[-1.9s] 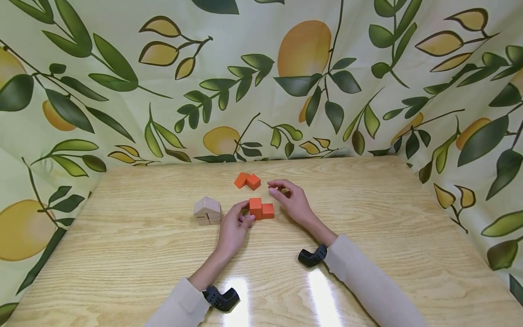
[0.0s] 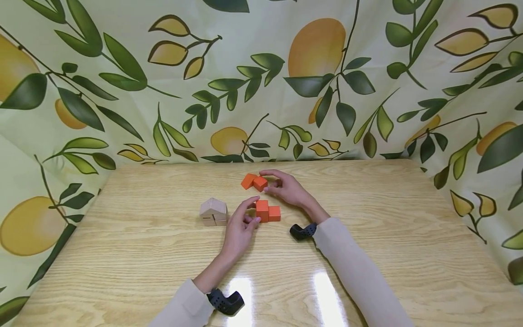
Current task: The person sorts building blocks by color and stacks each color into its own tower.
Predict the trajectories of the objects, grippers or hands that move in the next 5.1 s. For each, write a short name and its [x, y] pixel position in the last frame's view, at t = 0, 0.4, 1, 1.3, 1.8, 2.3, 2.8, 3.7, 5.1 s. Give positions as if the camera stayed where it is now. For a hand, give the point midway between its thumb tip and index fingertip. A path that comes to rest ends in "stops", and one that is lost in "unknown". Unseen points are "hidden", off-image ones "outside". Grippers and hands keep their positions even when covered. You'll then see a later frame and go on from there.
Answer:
orange cube block: [260, 183] [260, 184] [263, 186] [262, 188] [262, 190] [265, 188] [265, 188] [274, 195] [276, 206]
right hand: [264, 181] [264, 182] [264, 188] [263, 188] [265, 188] [265, 187] [265, 187] [275, 195] [277, 208]

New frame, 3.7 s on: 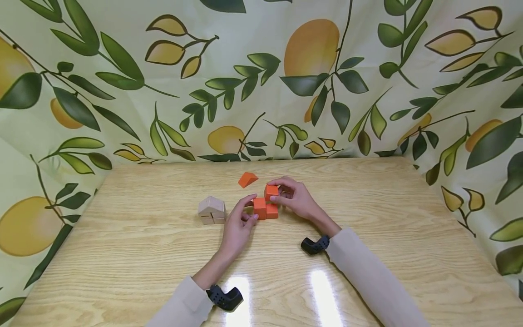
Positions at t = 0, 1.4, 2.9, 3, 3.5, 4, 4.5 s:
orange cube block: [271, 193] [273, 203] stops
right hand: [272, 192] [274, 205] [274, 206] [274, 206] [274, 206] [274, 206] [276, 202]

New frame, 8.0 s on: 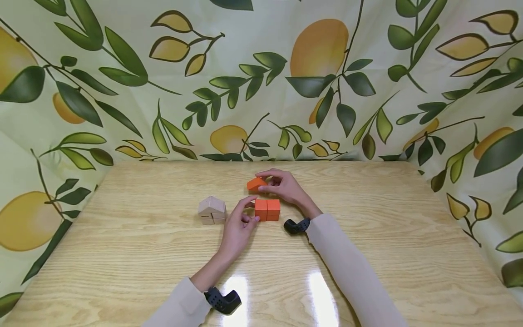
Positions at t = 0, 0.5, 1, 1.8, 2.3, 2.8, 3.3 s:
orange triangular roof block: [257, 184] [261, 179] [264, 179] [265, 191] [267, 200] [268, 205] [269, 205]
right hand: [260, 182] [266, 178] [270, 178] [269, 191] [269, 200] stops

